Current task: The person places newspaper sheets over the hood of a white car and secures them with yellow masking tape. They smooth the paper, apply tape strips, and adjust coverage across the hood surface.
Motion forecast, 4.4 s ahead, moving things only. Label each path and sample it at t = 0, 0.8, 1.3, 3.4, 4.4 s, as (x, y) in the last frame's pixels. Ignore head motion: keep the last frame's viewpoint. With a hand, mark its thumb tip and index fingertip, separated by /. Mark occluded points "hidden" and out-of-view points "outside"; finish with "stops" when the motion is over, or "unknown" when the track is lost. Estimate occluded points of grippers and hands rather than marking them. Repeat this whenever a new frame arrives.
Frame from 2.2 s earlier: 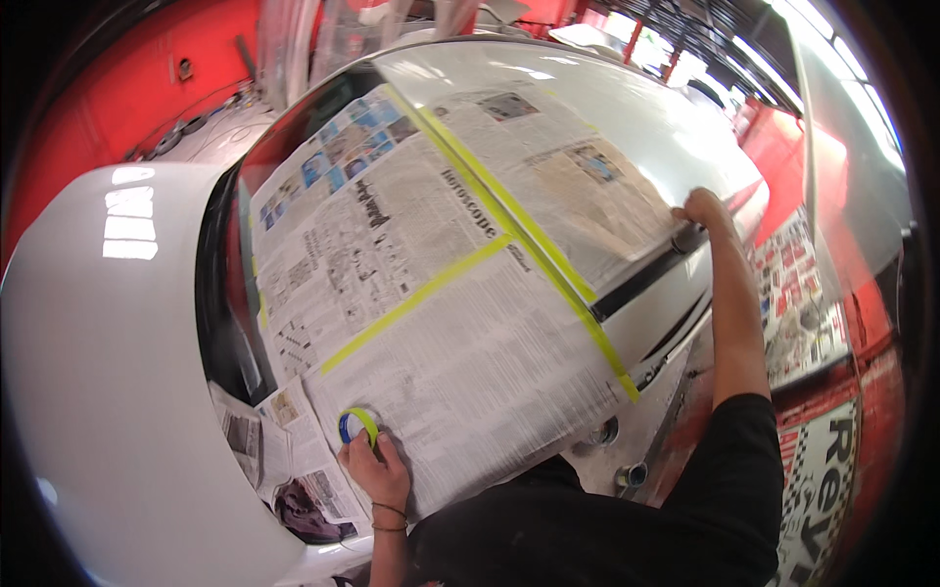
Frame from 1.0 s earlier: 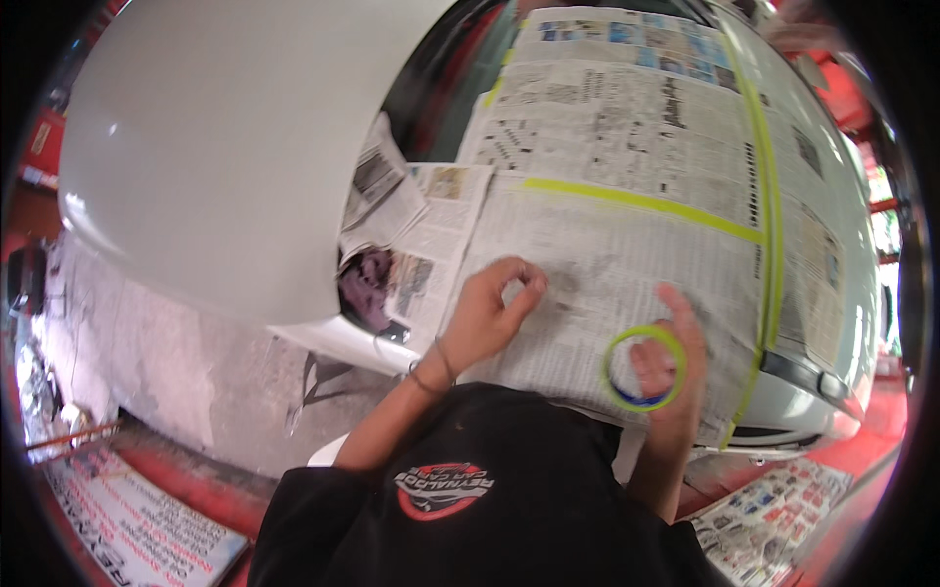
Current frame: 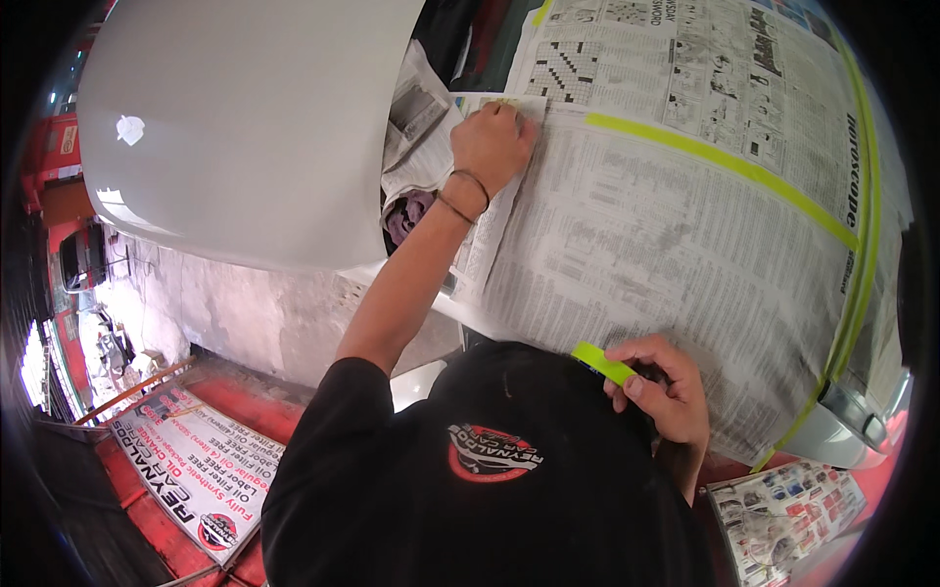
yellow masking tape roll: (605, 365) (616, 348) (609, 353) hidden (639, 309)
business section newspaper sheet: (416, 120) (407, 129) (410, 122) (676, 306) (631, 307)
crumpled folded newspaper sheet: hidden hidden (448, 111) (427, 115) (427, 115)
left hand: (533, 124)/(511, 122) (458, 123)/(451, 112) (390, 130)/(388, 129) (496, 215)/(505, 178) (566, 433)/(566, 303)
right hand: (627, 384)/(611, 357) (637, 365)/(628, 334) (627, 362)/(619, 336) (703, 394)/(725, 354) (611, 352)/(593, 351)

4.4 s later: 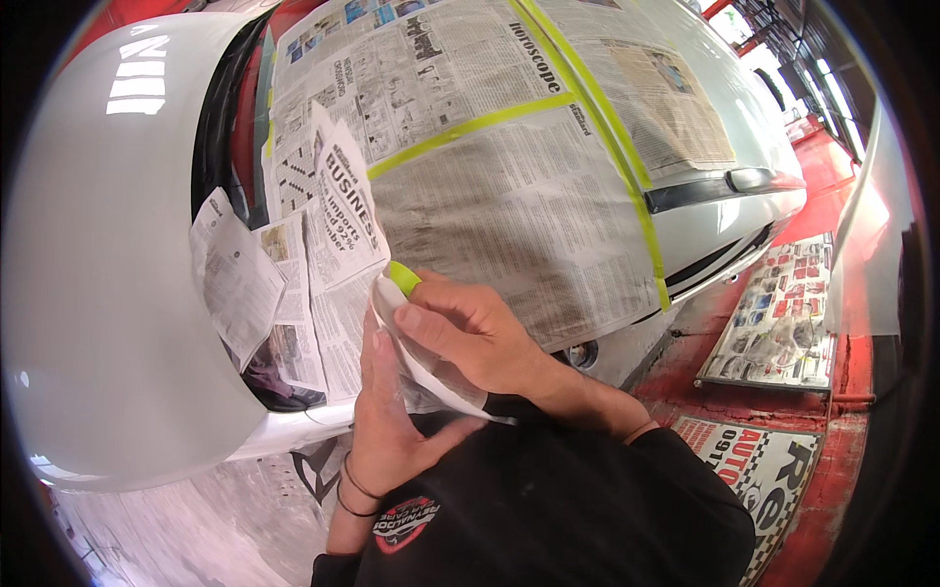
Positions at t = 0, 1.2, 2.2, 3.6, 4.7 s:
yellow masking tape roll: (402, 280) hidden hidden (223, 380) (192, 280)
business section newspaper sheet: (360, 271) (184, 359) (322, 325) (278, 339) (127, 418)
left hand: (470, 424)/(363, 324) (194, 431)/(186, 425) (420, 388)/(382, 333) (349, 481)/(354, 453) (59, 396)/(47, 389)
right hand: (402, 321)/(404, 338) (441, 195)/(432, 190) (522, 184)/(521, 148) (316, 469)/(274, 432) (187, 316)/(196, 310)

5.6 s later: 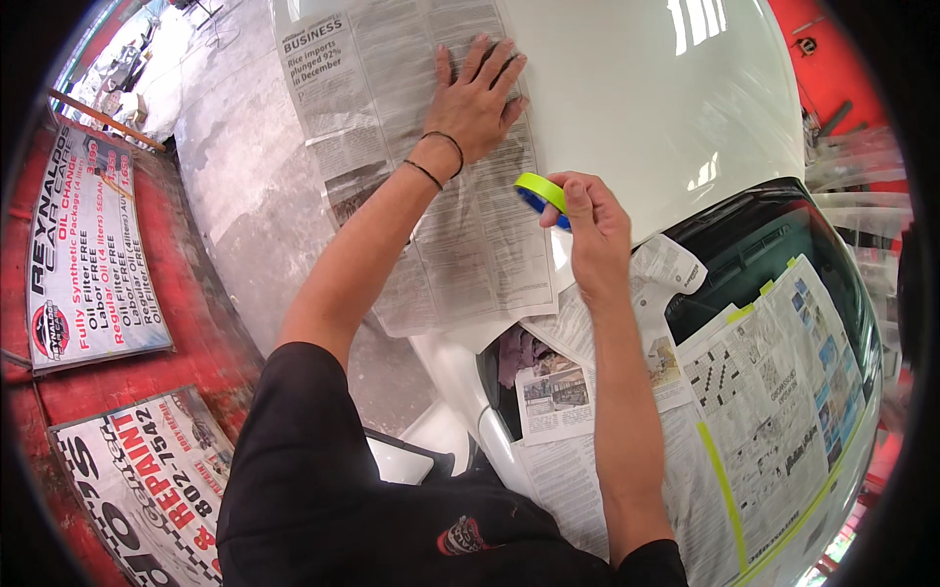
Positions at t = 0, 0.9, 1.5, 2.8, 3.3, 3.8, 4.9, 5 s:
yellow masking tape roll: (545, 200) (522, 186) (526, 196) (554, 209) (541, 208) (542, 203) (527, 219) (535, 219)
left hand: (522, 100)/(521, 60) (497, 196)/(502, 177) (519, 223)/(512, 196) (537, 206)/(542, 195) (530, 193)/(530, 184) (534, 180)/(525, 171) (380, 49)/(374, 51) (372, 33)/(363, 35)
right hand: (567, 186)/(553, 173) (505, 214)/(555, 167) (487, 232)/(538, 170) (507, 215)/(574, 188) (498, 219)/(566, 184) (507, 215)/(562, 183) (531, 229)/(536, 220) (539, 229)/(542, 213)

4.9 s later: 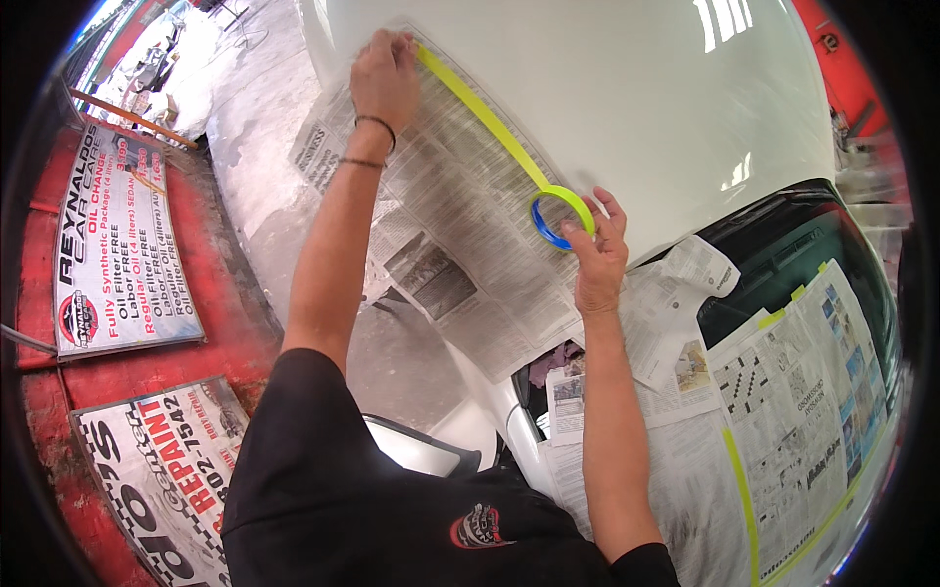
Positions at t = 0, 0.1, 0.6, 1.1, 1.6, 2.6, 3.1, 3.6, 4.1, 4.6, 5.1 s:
yellow masking tape roll: (562, 217) (570, 218) (575, 193) (568, 188) (590, 181) hidden hidden hidden hidden (668, 308) (714, 357)
business section newspaper sheet: (448, 213) (448, 213) (448, 213) (468, 209) (478, 216) (483, 232) (475, 231) stops
left hand: (413, 46)/(406, 48) (404, 31)/(394, 32) (405, 3)/(392, 11) (393, 5)/outside (421, 49)/(421, 15) (421, 46)/(413, 13) (431, 51)/(427, 15) (584, 261)/(595, 220) (585, 259)/(596, 218) (583, 261)/(595, 221) (650, 266)/(653, 253)
right hand: (566, 227)/(571, 218) (574, 228)/(577, 212) (591, 206)/(585, 199) (583, 201)/(579, 196) (595, 199)/(596, 190) (618, 258)/(610, 236) (606, 248)/(598, 235) (610, 242)/(601, 232) (650, 286)/(638, 268) (622, 283)/(617, 269) (685, 319)/(694, 281)

